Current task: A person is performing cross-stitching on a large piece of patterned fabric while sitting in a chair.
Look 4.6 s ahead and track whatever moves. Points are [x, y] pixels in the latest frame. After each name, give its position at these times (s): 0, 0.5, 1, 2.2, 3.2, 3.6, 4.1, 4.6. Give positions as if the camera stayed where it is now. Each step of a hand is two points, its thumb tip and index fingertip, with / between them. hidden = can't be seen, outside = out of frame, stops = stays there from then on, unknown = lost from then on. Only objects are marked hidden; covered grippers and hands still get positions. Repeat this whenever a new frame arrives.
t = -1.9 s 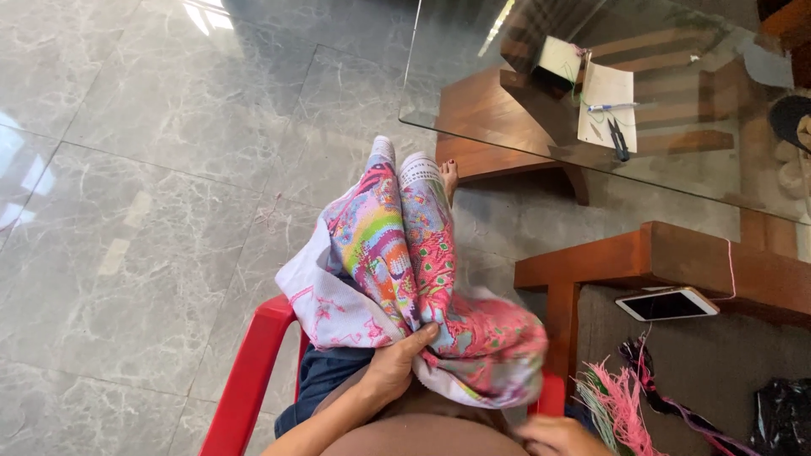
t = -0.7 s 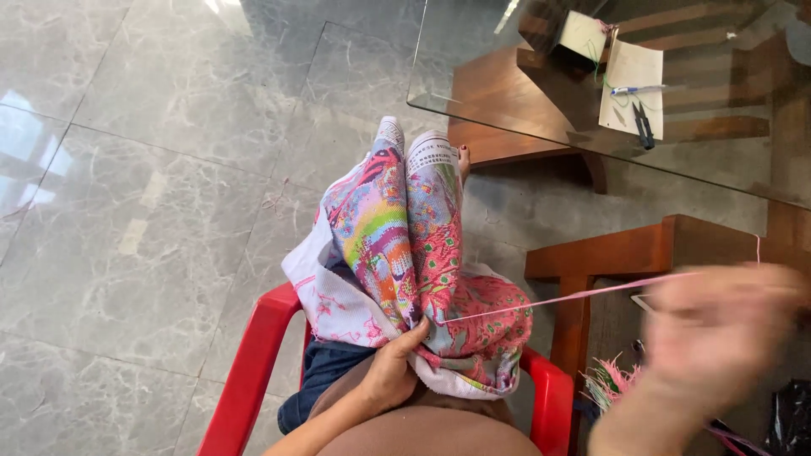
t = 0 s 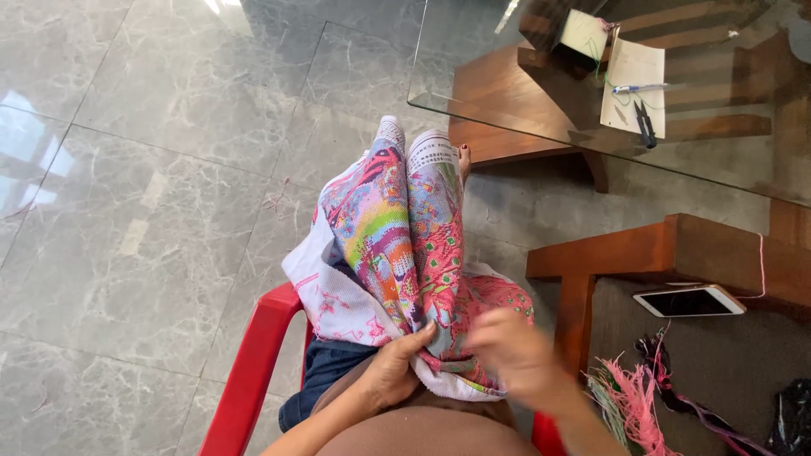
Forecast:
needle with pink thread: [466, 339] [447, 325] [446, 325] [445, 329] [448, 325] [448, 337] [491, 387] [539, 444]
left hand: [435, 326]/[448, 321] [436, 328]/[444, 325] [435, 329]/[445, 321] [438, 333]/[446, 320] [443, 334]/[452, 315] [449, 350]/[446, 353] [443, 324]/[450, 318] [446, 332]/[458, 327]
right hand: [497, 357]/[482, 335] [456, 333]/[452, 324] [457, 328]/[451, 325] [453, 325]/[449, 328] [450, 326]/[451, 316] [457, 356]/[452, 348] unknown

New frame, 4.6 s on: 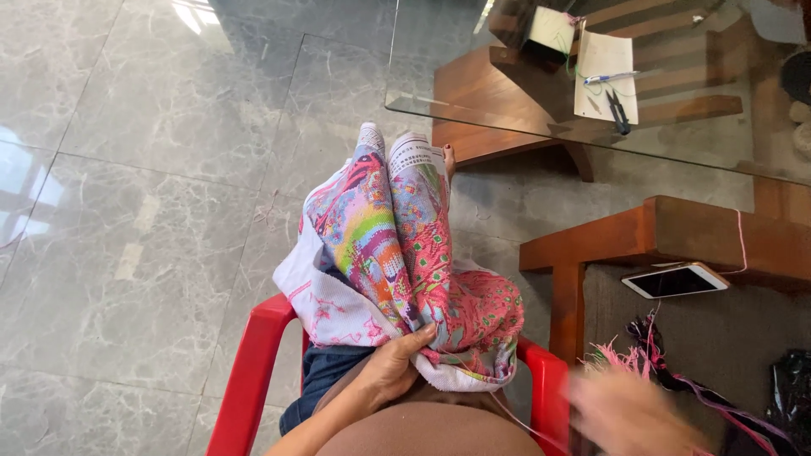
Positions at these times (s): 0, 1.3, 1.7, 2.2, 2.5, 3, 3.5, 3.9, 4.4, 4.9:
needle with pink thread: [526, 428] [444, 324] [443, 319] [440, 321] [440, 321] [444, 324] [426, 311] [517, 181] [489, 263] [438, 324]
right hand: [550, 404]/[533, 390] [454, 327]/[447, 321] [454, 320]/[451, 319] [447, 322]/[444, 321] [445, 323]/[445, 322] [450, 325]/[448, 321] [436, 311]/[431, 308] [637, 47]/[624, 74] [515, 281]/[489, 278] [448, 325]/[443, 318]

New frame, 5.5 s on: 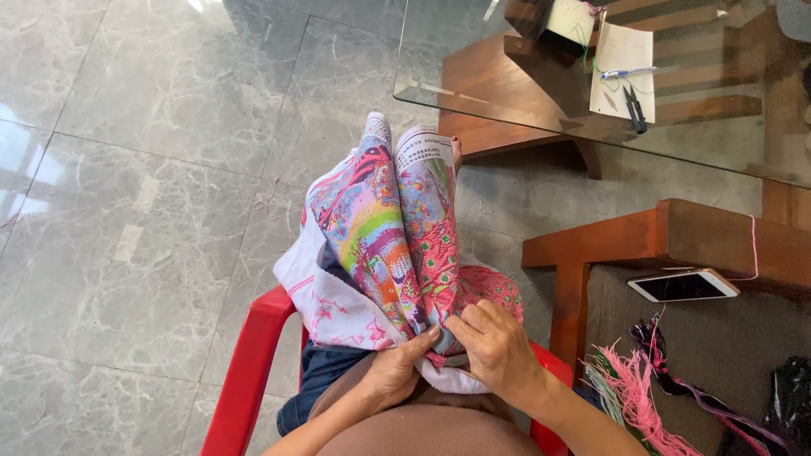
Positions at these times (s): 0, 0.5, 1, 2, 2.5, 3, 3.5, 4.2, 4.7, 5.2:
patterned cross-stitch fabric: [397, 257] [397, 258] [398, 259] [396, 256] [399, 237] [404, 243] [405, 241] stops
needle with pink thread: [444, 323] [443, 328] [445, 322] [423, 353] [508, 378] [488, 359] [456, 327] stops
left hand: [438, 330]/[446, 322] [438, 332]/[447, 322] [441, 335]/[447, 325] [412, 314]/[412, 313] [414, 282]/[425, 276] [439, 317]/[446, 301] [444, 335]/[455, 328] [444, 333]/[458, 322] [446, 335]/[457, 315] [448, 334]/[455, 332]
right hand: [462, 320]/[449, 321] [451, 323]/[448, 325] [444, 326]/[447, 316] [435, 364]/[427, 361] [516, 401]/[510, 393] unknown

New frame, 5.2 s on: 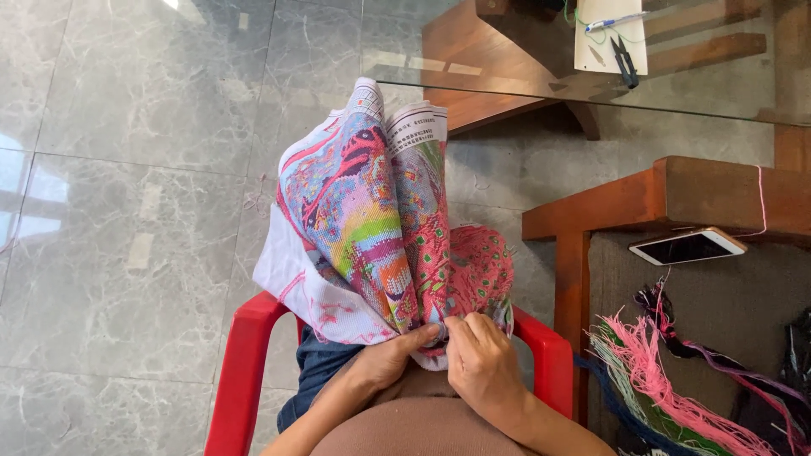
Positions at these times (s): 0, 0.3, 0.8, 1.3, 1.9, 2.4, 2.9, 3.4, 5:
needle with pink thread: [445, 319] [445, 318] [443, 318] [441, 318] [436, 315] [476, 220] [509, 234] [435, 321] [425, 325]
left hand: [436, 327]/[444, 323] [438, 326]/[444, 311] [432, 318]/[445, 317] [432, 319]/[441, 315] [437, 332]/[444, 325] [434, 329]/[444, 311] [430, 326]/[440, 305] [427, 323]/[443, 308] [432, 321]/[436, 313]
right hand: [458, 327]/[448, 320] [454, 322]/[451, 324] [452, 323]/[447, 320] [447, 323]/[442, 321] [444, 325]/[438, 315] [558, 131]/[568, 134] [604, 224]/[591, 223] [453, 324]/[441, 316] [439, 324]/[431, 321]

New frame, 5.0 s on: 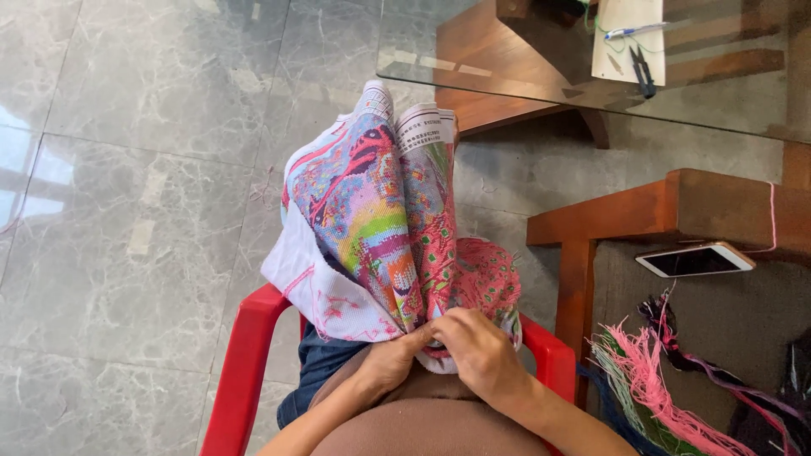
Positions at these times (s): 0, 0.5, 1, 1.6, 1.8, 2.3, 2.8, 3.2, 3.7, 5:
needle with pink thread: [433, 327] [500, 380] [545, 415] [445, 330] [466, 345] [567, 432] [455, 326] [453, 324] [441, 360] [452, 347]
left hand: [439, 323]/[443, 315] [436, 325]/[442, 303] [438, 333]/[453, 316] [437, 334]/[452, 320] [439, 333]/[449, 311] [440, 326]/[448, 303] [439, 332]/[447, 312] [440, 331]/[446, 320] [438, 335]/[451, 314] [444, 351]/[438, 363]
right hand: [447, 326]/[440, 323] [532, 454]/[521, 434] [593, 413]/[563, 385] [458, 334]/[450, 325] [487, 353]/[480, 360] [560, 380]/[561, 375] [452, 346]/[452, 324] [460, 333]/[454, 332] [464, 379]/[448, 371] [470, 348]/[464, 349]

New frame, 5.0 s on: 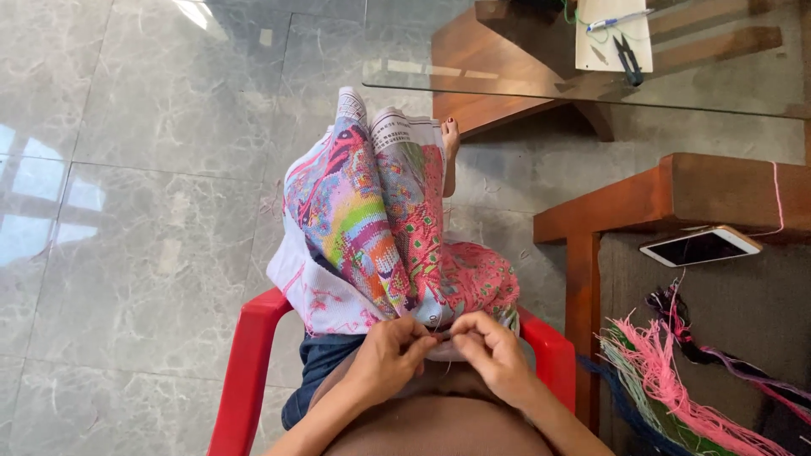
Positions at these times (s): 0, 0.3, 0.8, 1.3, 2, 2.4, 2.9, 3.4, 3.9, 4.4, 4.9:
left hand: [433, 340]/[427, 352] [423, 343]/[428, 350] [428, 335]/[425, 344] [432, 334]/[427, 344] [432, 329]/[431, 337] [435, 329]/[427, 338] [434, 331]/[431, 336] stops
right hand: [459, 337]/[453, 338] [439, 333]/[434, 333] [438, 332]/[437, 336] [444, 332]/[438, 337] [449, 330]/[442, 332] [448, 327]/[441, 329] [447, 330]/[444, 333] [448, 330]/[445, 335] stops

